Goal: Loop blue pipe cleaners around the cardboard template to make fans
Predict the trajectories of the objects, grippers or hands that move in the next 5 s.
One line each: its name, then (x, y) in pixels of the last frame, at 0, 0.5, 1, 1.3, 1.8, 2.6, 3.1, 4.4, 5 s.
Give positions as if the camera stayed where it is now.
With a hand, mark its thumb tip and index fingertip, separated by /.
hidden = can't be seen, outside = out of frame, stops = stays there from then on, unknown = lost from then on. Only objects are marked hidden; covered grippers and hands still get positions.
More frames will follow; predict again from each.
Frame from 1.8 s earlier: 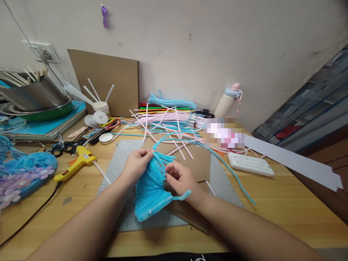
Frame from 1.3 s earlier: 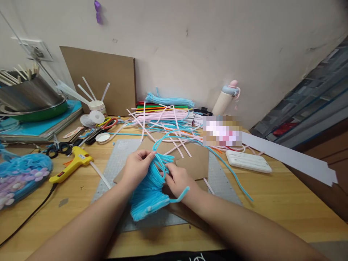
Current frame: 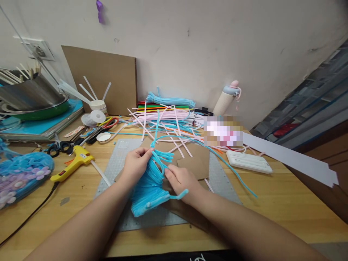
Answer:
right hand: (168, 170)/(171, 180) (175, 159)/(175, 165) (169, 167)/(169, 168) (167, 166)/(169, 178) (170, 164)/(173, 172) (166, 172)/(168, 176) (166, 172)/(169, 177) (167, 170)/(172, 173) (167, 168)/(171, 176)

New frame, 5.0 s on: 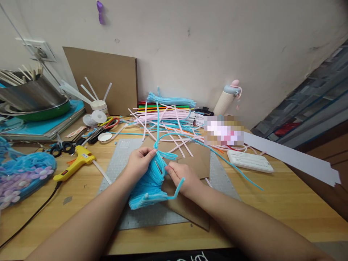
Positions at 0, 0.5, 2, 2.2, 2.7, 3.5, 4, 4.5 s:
right hand: (168, 167)/(171, 176) (173, 160)/(171, 168) (171, 166)/(169, 171) (169, 170)/(168, 172) (170, 167)/(172, 174) (171, 167)/(171, 169) (169, 166)/(170, 163) (170, 167)/(173, 175)

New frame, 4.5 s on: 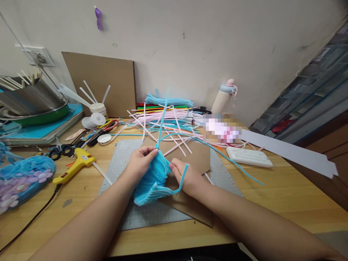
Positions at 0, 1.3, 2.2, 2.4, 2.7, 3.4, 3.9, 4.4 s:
blue pipe cleaner fan with long tails: (153, 179) (151, 196) (144, 202) (142, 204) (140, 207) (142, 208) (143, 204) (147, 194)
left hand: (160, 151)/(158, 152) (170, 167)/(171, 166) (169, 172)/(166, 173) (169, 173)/(167, 175) (168, 170)/(168, 172) (166, 168)/(166, 171) (167, 167)/(169, 167) (166, 160)/(166, 159)
right hand: (170, 165)/(174, 172) (174, 164)/(167, 164) (170, 168)/(169, 165) (171, 169)/(168, 166) (171, 168)/(168, 168) (170, 167)/(170, 165) (172, 162)/(171, 164) (182, 217)/(177, 221)

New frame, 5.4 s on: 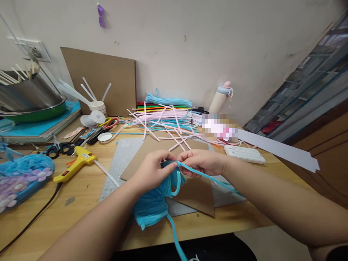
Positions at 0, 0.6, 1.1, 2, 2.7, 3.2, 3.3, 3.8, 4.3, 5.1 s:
blue pipe cleaner fan with long tails: (153, 199) (154, 194) (154, 194) (151, 201) (149, 204) stops
left hand: (176, 164)/(177, 164) (176, 162)/(176, 162) (176, 162)/(175, 163) (178, 170)/(180, 170) (176, 171)/(177, 172) (175, 170)/(178, 170) (176, 171)/(178, 170) (179, 173)/(181, 173) (178, 174)/(181, 174) (176, 170)/(177, 170)
right hand: (181, 165)/(180, 166) (179, 163)/(182, 162) (179, 164)/(179, 163) (180, 167)/(183, 174) (179, 171)/(182, 169) (180, 169)/(184, 173) (180, 166)/(184, 172) (184, 174)/(184, 177) (182, 176)/(186, 178) (182, 172)/(181, 171)

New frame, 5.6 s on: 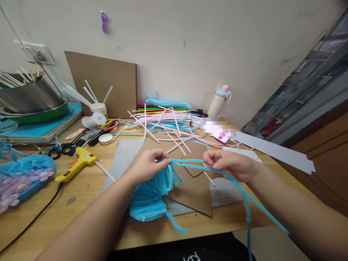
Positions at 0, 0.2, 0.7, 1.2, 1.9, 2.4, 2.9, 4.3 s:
blue pipe cleaner fan with long tails: (151, 193) (150, 192) (150, 183) (151, 191) (152, 193) (150, 183) (165, 187) (160, 183)
left hand: (171, 161)/(169, 163) (169, 157)/(167, 159) (163, 151)/(160, 153) (170, 157)/(168, 159) (173, 160)/(171, 165) (160, 151)/(158, 155) (160, 152)/(157, 145) (162, 150)/(163, 153)
right hand: (214, 167)/(211, 164) (241, 148)/(238, 151) (214, 159)/(211, 158) (171, 158)/(170, 156) (173, 165)/(173, 161) (175, 156)/(176, 161) (172, 163)/(169, 166) (172, 162)/(173, 169)

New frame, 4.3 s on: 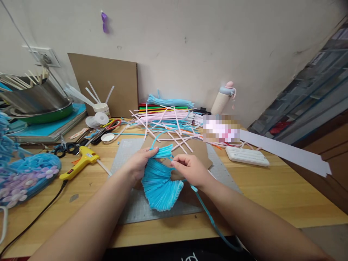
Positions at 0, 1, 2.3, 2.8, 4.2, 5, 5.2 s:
blue pipe cleaner fan with long tails: (159, 183) (159, 183) (154, 188) (148, 190) (149, 191) (161, 177) (154, 163)
left hand: (161, 150)/(163, 153) (161, 156)/(163, 155) (164, 159)/(164, 158) (165, 160)/(163, 159) (164, 165)/(165, 164) (152, 191)/(159, 197) (137, 165)/(145, 169)
right hand: (171, 163)/(172, 169) (168, 155)/(166, 159) (168, 160)/(171, 161) (165, 163)/(167, 164) (172, 163)/(168, 157) (176, 157)/(173, 156) (177, 160)/(174, 158)

